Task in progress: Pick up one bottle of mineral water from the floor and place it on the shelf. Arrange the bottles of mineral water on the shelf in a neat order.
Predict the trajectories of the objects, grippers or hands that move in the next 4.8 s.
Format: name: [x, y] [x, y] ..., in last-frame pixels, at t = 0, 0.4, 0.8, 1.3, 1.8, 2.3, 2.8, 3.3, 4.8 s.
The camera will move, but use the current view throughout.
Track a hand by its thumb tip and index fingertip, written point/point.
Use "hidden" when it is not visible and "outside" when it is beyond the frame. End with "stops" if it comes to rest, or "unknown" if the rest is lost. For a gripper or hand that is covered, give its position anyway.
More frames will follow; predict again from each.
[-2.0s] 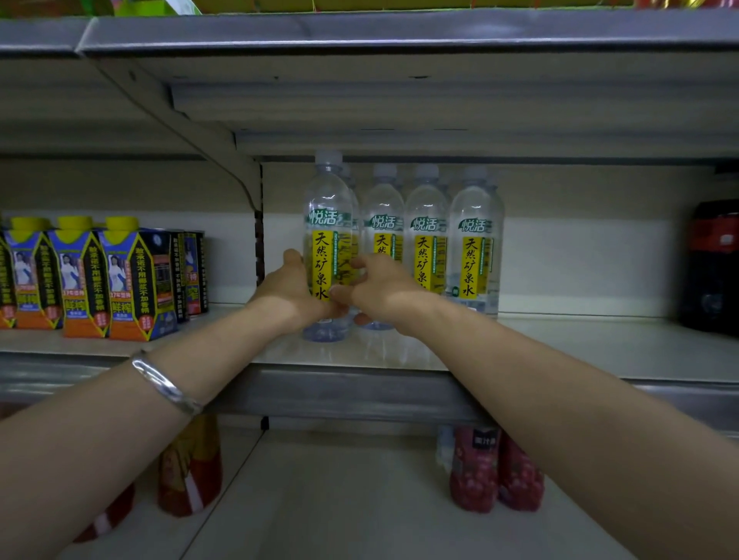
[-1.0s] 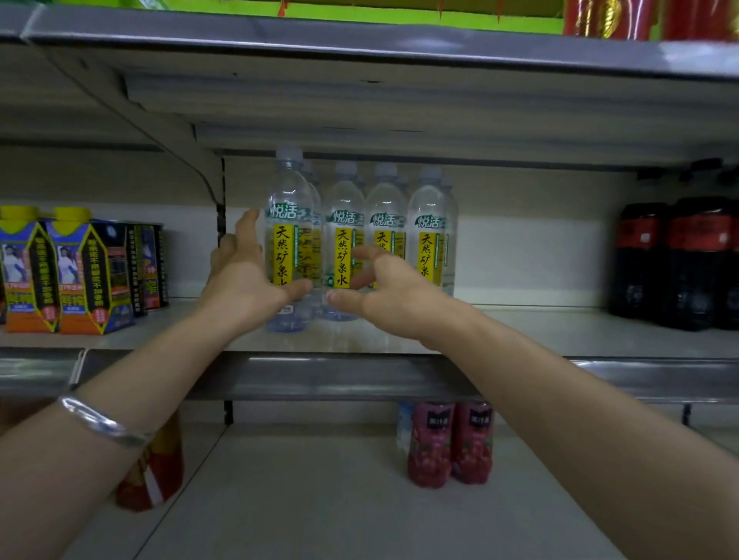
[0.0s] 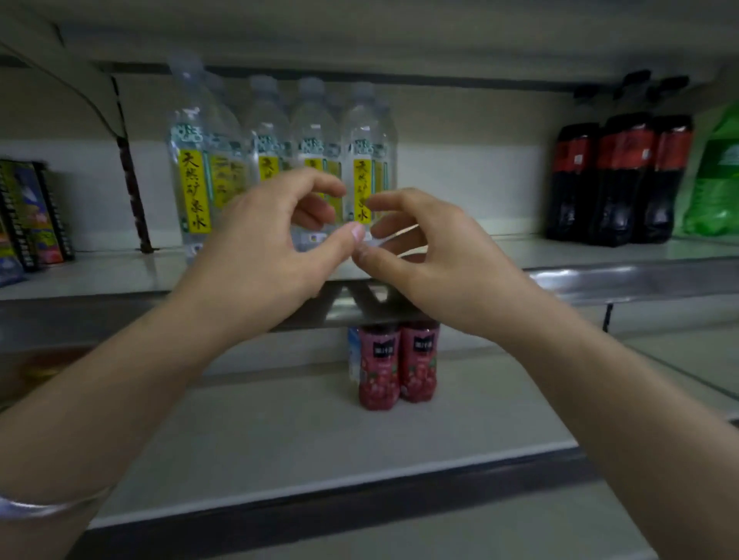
left hand: [365, 223]/[353, 190] [440, 275]/[426, 247] [499, 291]/[484, 260] [589, 345]/[561, 306] [651, 445]/[628, 402] outside/[723, 499] outside outside outside
right hand: [346, 241]/[359, 198] [424, 287]/[433, 237] [483, 306]/[492, 252] [591, 373]/[584, 299] [661, 457]/[658, 386] outside/[731, 479] outside outside outside

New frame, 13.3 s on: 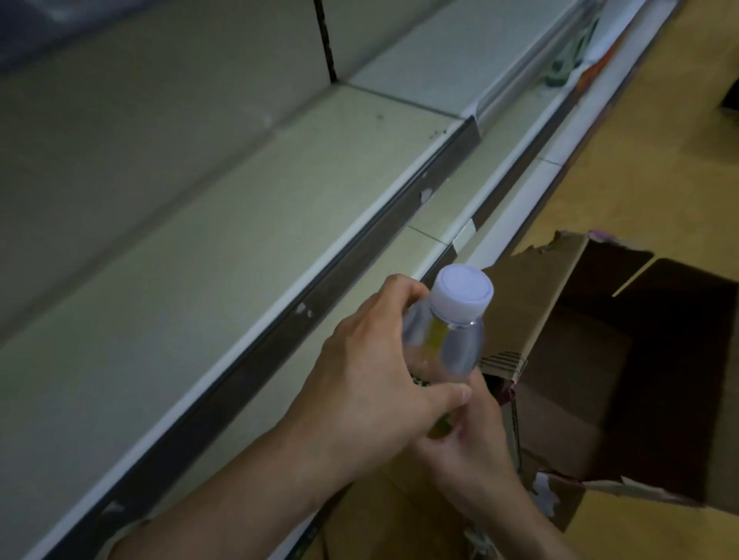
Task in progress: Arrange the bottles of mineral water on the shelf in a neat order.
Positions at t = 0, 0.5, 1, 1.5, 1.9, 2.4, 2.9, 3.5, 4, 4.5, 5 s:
clear mineral water bottle with yellow label: [445, 352] [528, 298] hidden hidden hidden hidden hidden hidden hidden hidden hidden
left hand: [477, 395]/[448, 299] [615, 383]/[544, 206] unknown

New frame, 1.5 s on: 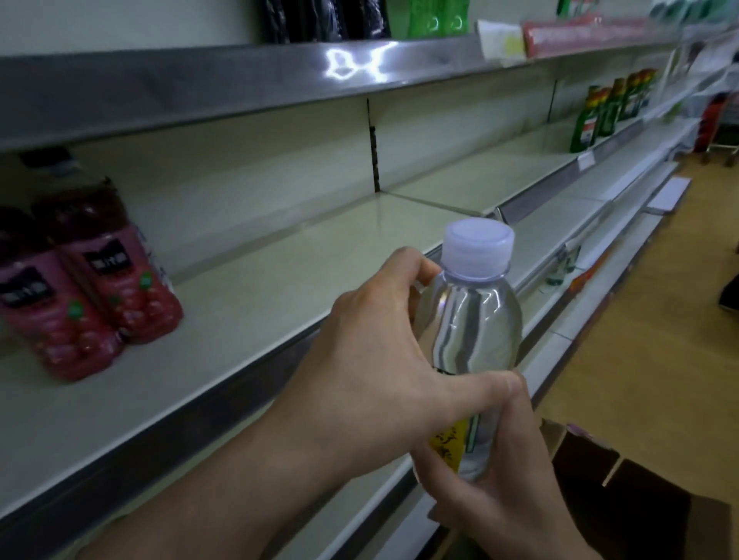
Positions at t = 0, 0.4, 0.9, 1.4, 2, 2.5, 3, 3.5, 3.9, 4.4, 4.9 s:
clear mineral water bottle with yellow label: [464, 364] [424, 310] [347, 178] outside hidden hidden hidden hidden hidden hidden outside
left hand: [539, 397]/[470, 289] [498, 316]/[430, 204] [439, 63]/outside unknown
right hand: [402, 449]/[448, 353] [359, 408]/[407, 285] [260, 325]/[328, 131] unknown

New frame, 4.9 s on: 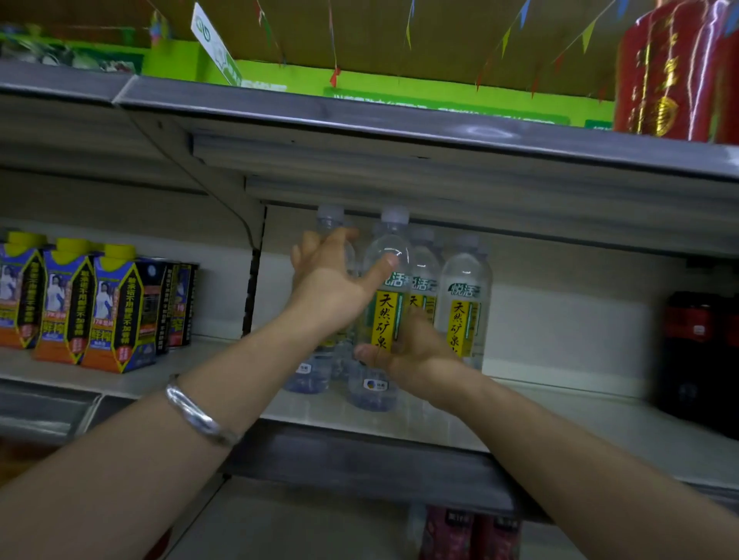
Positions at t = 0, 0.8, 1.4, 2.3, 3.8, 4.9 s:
clear mineral water bottle with yellow label: [320, 300] [321, 302] [332, 304] [343, 309] [341, 305] [341, 302]
left hand: [394, 253]/[358, 231] [292, 222]/[313, 263] [309, 237]/[328, 279] [309, 227]/[336, 278] [305, 222]/[304, 243] [387, 261]/[332, 231]
right hand: [354, 344]/[383, 312] [361, 335]/[378, 313] [351, 344]/[364, 312] [383, 298]/[405, 281] [450, 260]/[493, 252] [490, 252]/[488, 269]

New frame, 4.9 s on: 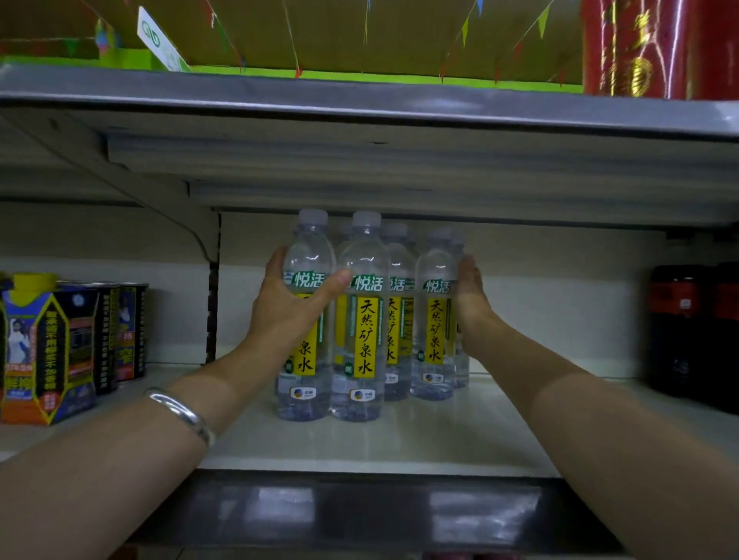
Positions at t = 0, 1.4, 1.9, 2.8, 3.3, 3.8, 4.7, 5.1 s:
left hand: [354, 270]/[294, 240] [272, 264]/[327, 306] [276, 265]/[331, 307] [257, 252]/[307, 293] [366, 367]/[304, 280] [358, 370]/[297, 293] [361, 357]/[297, 283] [331, 361]/[299, 290]
right hand: [468, 248]/[468, 266] [471, 286]/[434, 319] [468, 284]/[413, 320] [465, 253]/[475, 270] [423, 321]/[457, 270] [416, 253]/[441, 219] [398, 216]/[411, 196] [347, 276]/[382, 231]

